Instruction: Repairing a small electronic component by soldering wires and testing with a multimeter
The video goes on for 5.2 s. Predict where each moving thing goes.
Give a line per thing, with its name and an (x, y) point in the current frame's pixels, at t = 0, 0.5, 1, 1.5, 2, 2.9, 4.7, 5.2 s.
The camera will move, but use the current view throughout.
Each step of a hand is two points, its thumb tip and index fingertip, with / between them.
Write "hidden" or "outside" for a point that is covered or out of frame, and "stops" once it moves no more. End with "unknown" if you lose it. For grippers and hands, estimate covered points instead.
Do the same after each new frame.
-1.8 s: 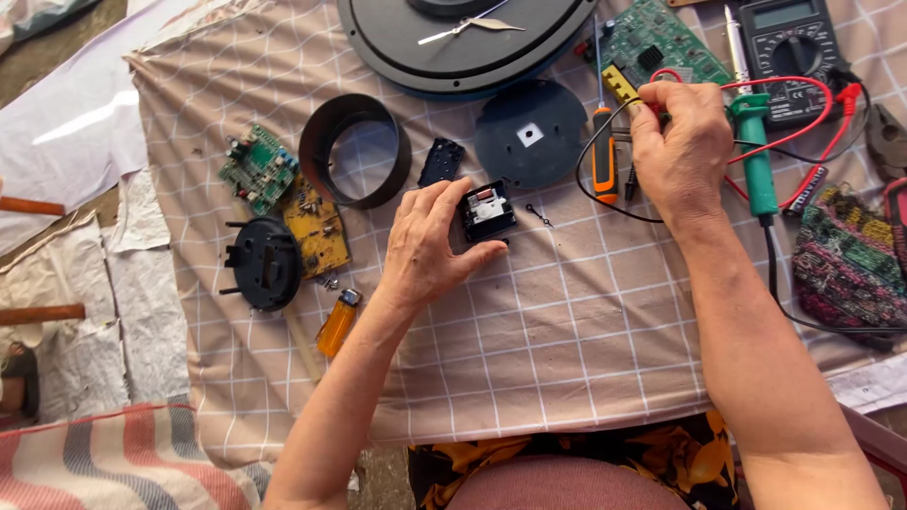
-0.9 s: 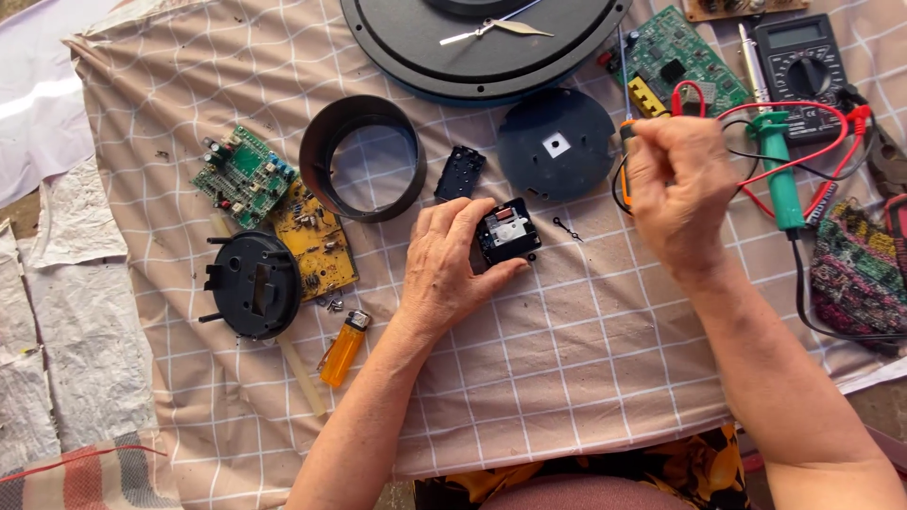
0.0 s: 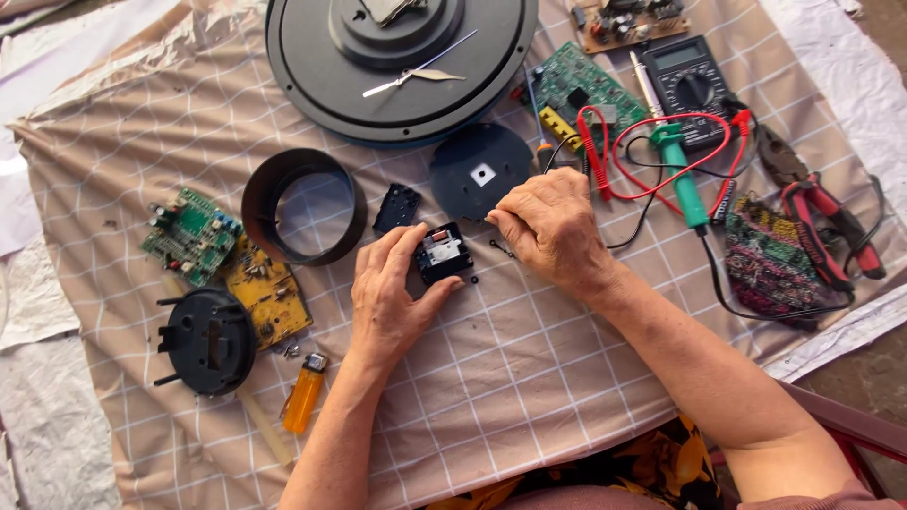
green soldering iron: (673, 159) (673, 159) (673, 159) (673, 159) (673, 159) (673, 159) outside (767, 248)
left hand: (459, 281)/(422, 227) (460, 279)/(426, 228) (460, 282)/(428, 230) (462, 280)/(428, 229) (461, 280)/(426, 227) (455, 274)/(425, 226) (446, 267)/(423, 230) (460, 318)/(392, 235)
right hand: (494, 212)/(501, 211) (513, 191)/(519, 186) (531, 176)/(535, 171) (553, 155)/(551, 150) (540, 175)/(546, 175) (737, 138)/(732, 144) outside outside

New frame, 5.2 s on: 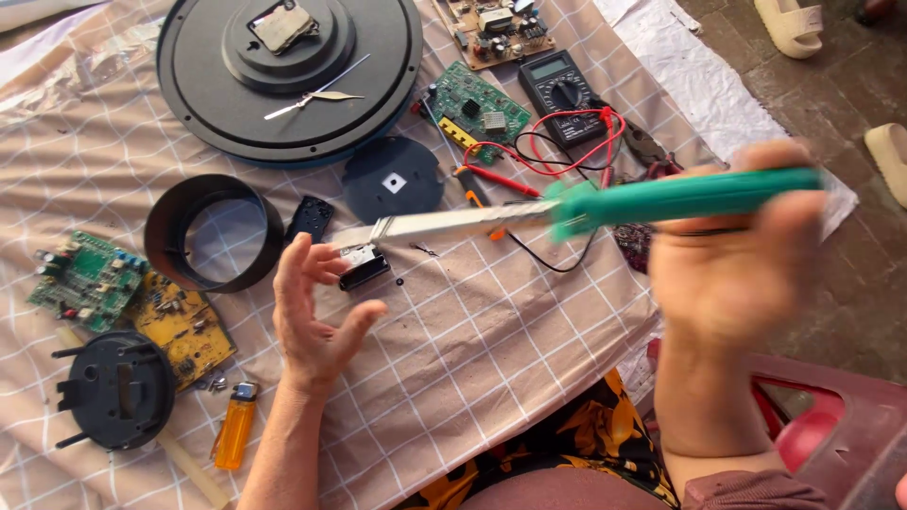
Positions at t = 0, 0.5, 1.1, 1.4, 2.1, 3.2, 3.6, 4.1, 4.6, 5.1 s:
green soldering iron: (624, 207) (460, 227) (461, 189) (640, 22) (561, 66) (561, 69) (555, 70) (527, 105) (469, 148) (462, 154)
left hand: (381, 313)/(302, 240) (354, 293)/(359, 278) (319, 286)/(312, 257) (342, 271)/(336, 258) (344, 270)/(337, 259) (384, 283)/(336, 241) stops
right hand: (807, 205)/(791, 162) (523, 224)/(571, 176) (443, 185)/(425, 190) outside/(622, 26) (553, 48)/(553, 67) (551, 49)/(557, 75) (548, 49)/(556, 73) (530, 75)/(528, 99) (452, 133)/(453, 153) (444, 139)/(444, 157)

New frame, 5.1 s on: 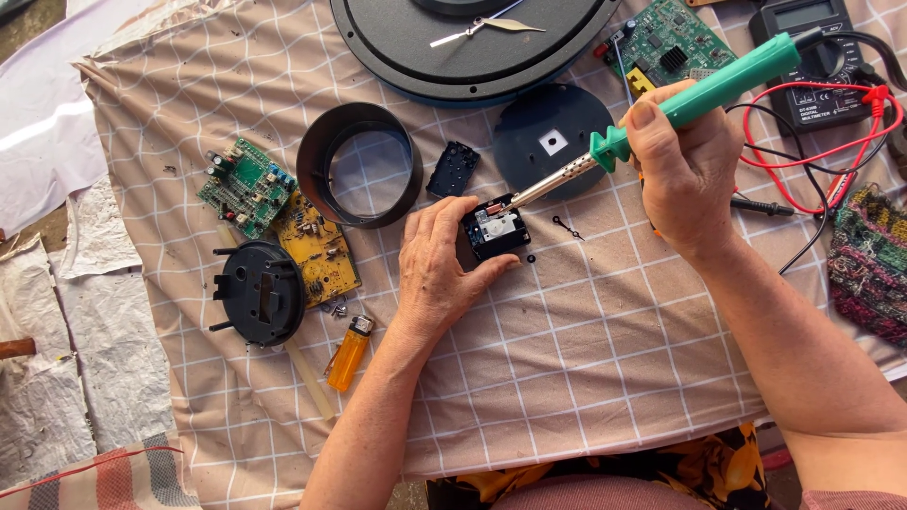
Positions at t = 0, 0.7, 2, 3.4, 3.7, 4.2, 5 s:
green soldering iron: (652, 125) (777, 58) (824, 19) (810, 23) (811, 24) (812, 23) (673, 124)
right hand: (642, 105)/(631, 127) (795, 30)/(761, 48) outside/(813, 44) (817, 1)/(829, 71) (820, 0)/(832, 71) (821, 4)/(834, 61) (666, 104)/(646, 130)

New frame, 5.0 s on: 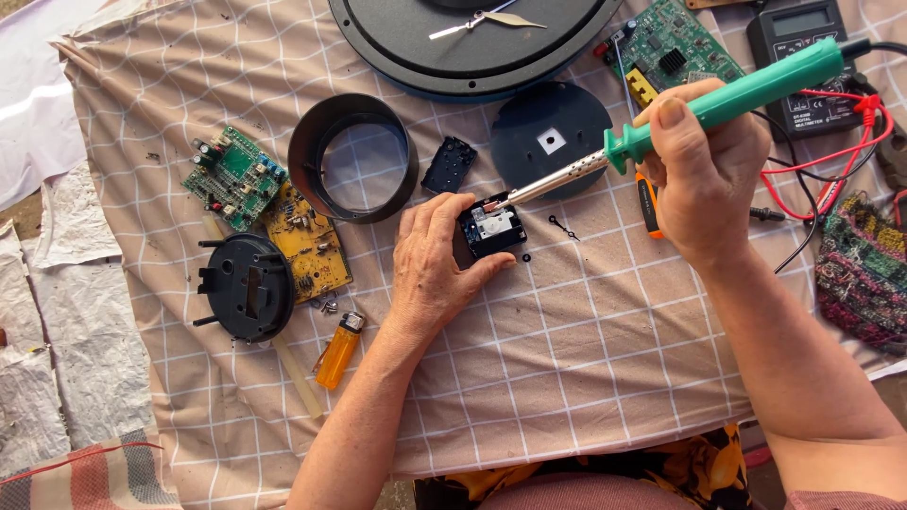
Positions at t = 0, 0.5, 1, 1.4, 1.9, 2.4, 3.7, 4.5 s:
green soldering iron: (673, 123) (678, 125) (678, 123) (663, 126) (660, 126) (658, 126) (897, 18) (851, 26)
right hand: (667, 103)/(645, 128) (674, 101)/(655, 121) (674, 97)/(661, 119) (655, 103)/(641, 128) (651, 103)/(639, 127) (650, 104)/(638, 127) outside/(898, 19) outside/(836, 40)

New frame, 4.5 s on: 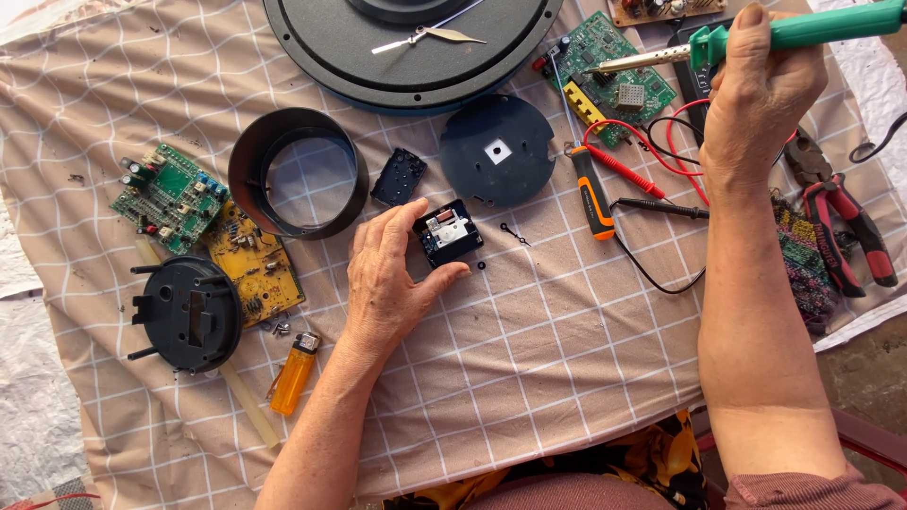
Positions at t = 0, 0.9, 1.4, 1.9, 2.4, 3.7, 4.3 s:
green soldering iron: (751, 40) (736, 41) stops
right hand: (757, 8)/(740, 52) (753, 16)/(752, 70) (750, 6)/(742, 69) (749, 6)/(738, 68) (748, 8)/(740, 57) (746, 5)/(736, 65) (745, 10)/(736, 68)

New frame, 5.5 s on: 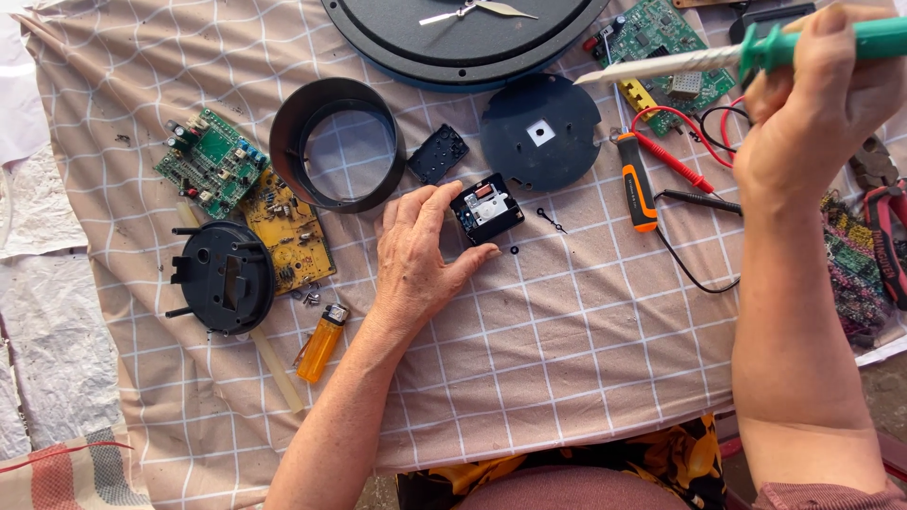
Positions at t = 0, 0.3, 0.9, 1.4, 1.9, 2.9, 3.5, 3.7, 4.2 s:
green soldering iron: (794, 50) (705, 98) (666, 112) (669, 112) (667, 111) (892, 16) (796, 28) (788, 33) (771, 35)
right hand: (829, 16)/(802, 56) (695, 69)/(675, 98) (654, 87)/(641, 116) (655, 86)/(646, 115) (654, 88)/(645, 116) outside/(883, 13) outside/(768, 28) (781, 4)/(769, 35) (763, 10)/(765, 33)

